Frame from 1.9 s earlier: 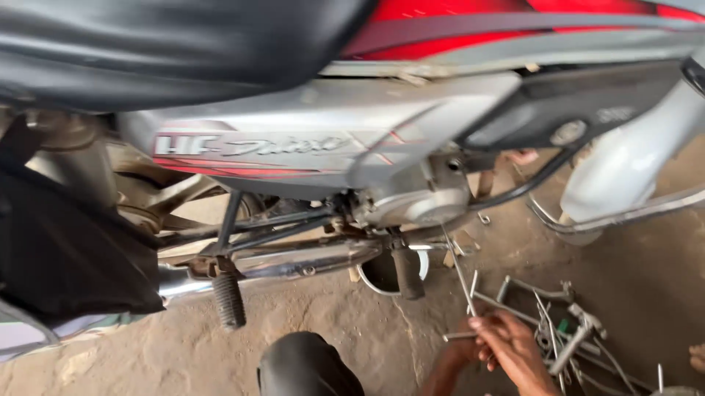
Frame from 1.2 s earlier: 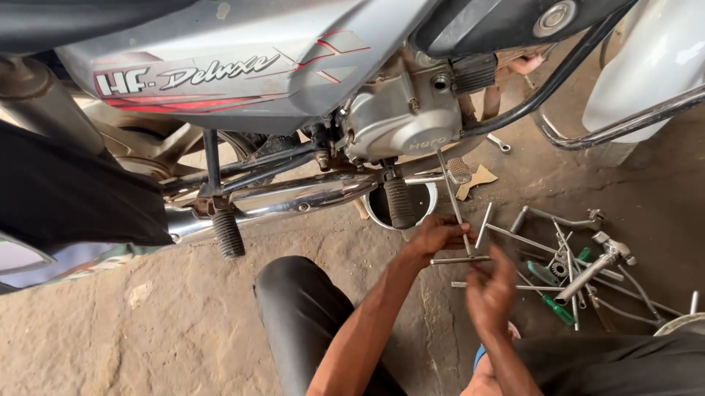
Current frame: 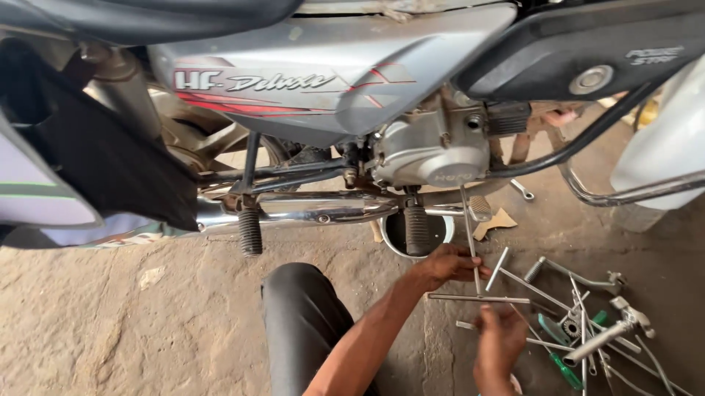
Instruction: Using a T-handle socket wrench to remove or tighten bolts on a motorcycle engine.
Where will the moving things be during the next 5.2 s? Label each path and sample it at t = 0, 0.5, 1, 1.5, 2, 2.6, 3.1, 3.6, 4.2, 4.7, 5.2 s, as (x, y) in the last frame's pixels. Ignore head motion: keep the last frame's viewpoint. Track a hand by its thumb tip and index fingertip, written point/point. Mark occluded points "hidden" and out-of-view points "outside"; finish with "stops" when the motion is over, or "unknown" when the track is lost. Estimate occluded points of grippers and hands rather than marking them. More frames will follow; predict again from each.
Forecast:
long T-handle socket wrench: (473, 251) (476, 255) (473, 268) (463, 266) (474, 247) stops
left hand: (479, 257)/(482, 258) (480, 260)/(485, 262) (478, 261)/(481, 265) (471, 259)/(473, 266) (484, 256)/(488, 262) (484, 267)/(486, 269) (483, 258)/(487, 264) (484, 250)/(489, 256) (482, 247)/(489, 251) (484, 243)/(487, 244) (481, 241)/(490, 242)
right hand: (486, 306)/(499, 306) (492, 309)/(508, 304) (480, 306)/(486, 306) (471, 306)/(478, 301) (481, 301)/(487, 286) (471, 312)/(467, 296) (474, 311)/(464, 304) (488, 316)/(457, 322) (474, 316)/(485, 309) (490, 317)/(457, 320) (504, 301)/(482, 301)

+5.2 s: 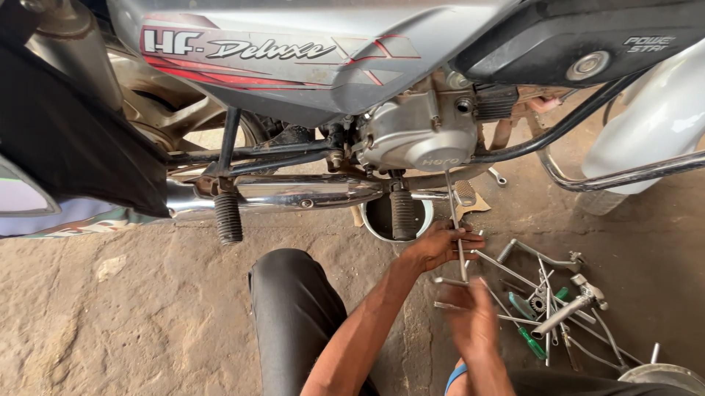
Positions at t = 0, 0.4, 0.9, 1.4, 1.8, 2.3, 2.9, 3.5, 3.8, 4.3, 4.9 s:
long T-handle socket wrench: (458, 235) (455, 240) (456, 241) (451, 240) (454, 242) (456, 252) (443, 240) (437, 230) (437, 231) (427, 233) (431, 230)
left hand: (461, 227)/(469, 228) (465, 227)/(467, 222) (466, 225)/(468, 223) (464, 222)/(468, 227) (466, 223)/(464, 219) (462, 237)/(472, 242) (447, 230)/(456, 229) (439, 237)/(445, 237) (440, 244)/(445, 241) (420, 277)/(422, 277) (430, 280)/(426, 277)
right hand: (482, 284)/(461, 284) (446, 327)/(441, 308) (455, 318)/(461, 306) (444, 335)/(431, 317) (458, 328)/(465, 309) (467, 337)/(482, 328) (446, 271)/(439, 273) (441, 262)/(442, 252) (441, 266)/(447, 255) (434, 281)/(443, 274) (436, 274)/(456, 281)

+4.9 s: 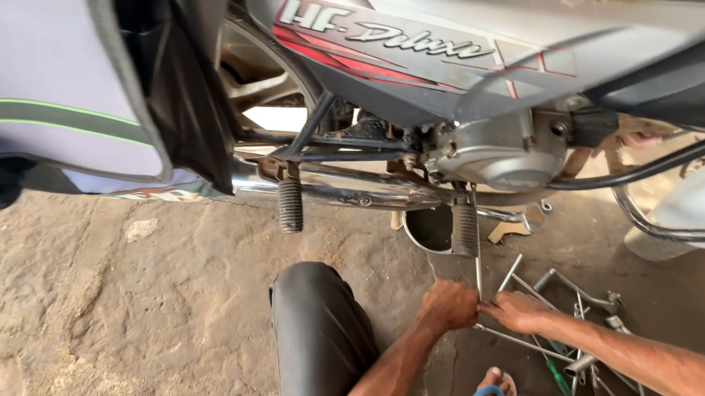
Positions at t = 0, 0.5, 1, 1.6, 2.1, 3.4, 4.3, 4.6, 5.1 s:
long T-handle socket wrench: (478, 259) (484, 258) (485, 262) (492, 272) (488, 272) (499, 276) (492, 269) (485, 270) (484, 272)
left hand: (472, 310)/(466, 306) (497, 322)/(503, 306) (493, 290)/(488, 294) (497, 293)/(494, 291) (495, 282)/(493, 283) (501, 295)/(502, 293) (495, 285)/(499, 285) (495, 283)/(497, 284) (492, 276)/(496, 278)
right hand: (479, 306)/(498, 316) (461, 314)/(463, 320) (481, 320)/(486, 307) (482, 337)/(483, 324) (456, 361)/(453, 339) (475, 349)/(481, 337) (509, 326)/(482, 323) (478, 355)/(472, 341) (501, 337)/(468, 341)

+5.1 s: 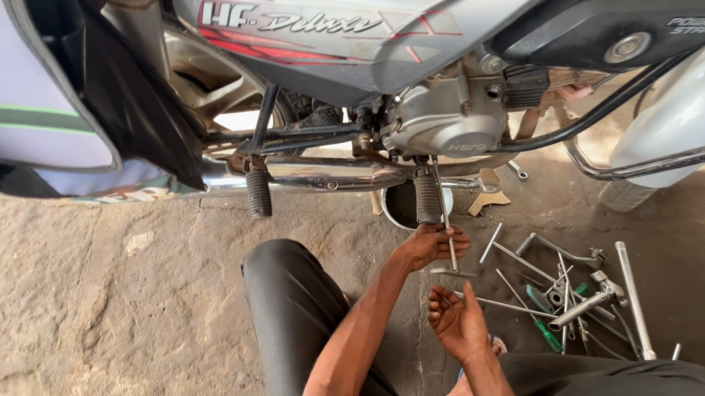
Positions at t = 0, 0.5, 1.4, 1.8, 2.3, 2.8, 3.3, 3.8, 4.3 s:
long T-handle socket wrench: (448, 227) (454, 223) (451, 225) (451, 223) (455, 221) (480, 235) (416, 215) (416, 209) (415, 206)
left hand: (454, 229)/(461, 232) (460, 232)/(467, 234) (457, 233)/(461, 234) (456, 228)/(462, 227) (464, 227)/(469, 227) (492, 253)/(499, 252) (422, 212)/(426, 215) (417, 196)/(422, 199) (420, 213)/(419, 206)
right hand: (469, 284)/(438, 290) (467, 274)/(470, 265) (430, 314)/(433, 319) (439, 298)/(433, 299) (473, 282)/(462, 282) (487, 311)/(517, 317) (415, 267)/(423, 260) (412, 241)/(424, 237) (414, 244)/(424, 228)

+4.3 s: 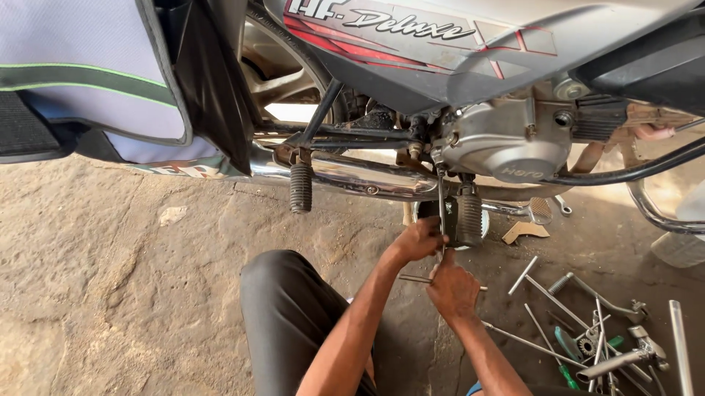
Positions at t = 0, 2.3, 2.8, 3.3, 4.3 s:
long T-handle socket wrench: (443, 229) hidden hidden hidden (455, 237)

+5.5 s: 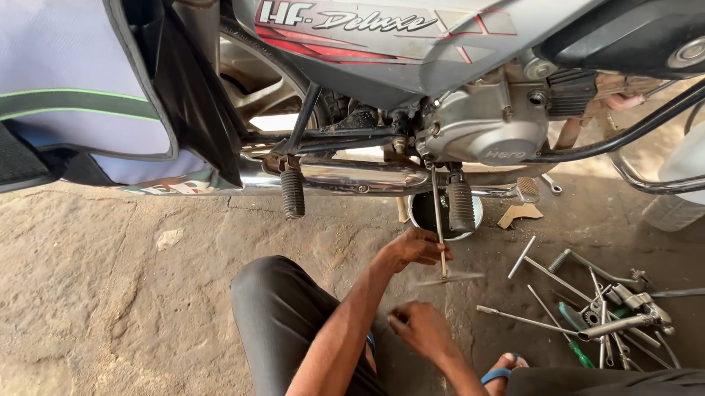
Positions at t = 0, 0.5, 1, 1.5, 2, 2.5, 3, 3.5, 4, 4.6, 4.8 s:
left hand: (445, 247)/(448, 247) (441, 236)/(446, 239) (448, 250)/(448, 252) (445, 240)/(446, 242) (444, 234)/(443, 232) (442, 230)/(446, 231) (440, 225)/(443, 223) (441, 226)/(447, 219) (444, 238)/(448, 237) (448, 236)/(451, 238) (447, 231)/(452, 232)
right hand: (399, 314)/(406, 302) (461, 292)/(441, 289) (445, 284)/(443, 268) (412, 328)/(416, 322) (457, 295)/(440, 298) (409, 337)/(401, 337) (457, 297)/(437, 302) (470, 294)/(428, 294) (445, 277)/(445, 270) (447, 282)/(467, 272) (434, 323)/(419, 302)

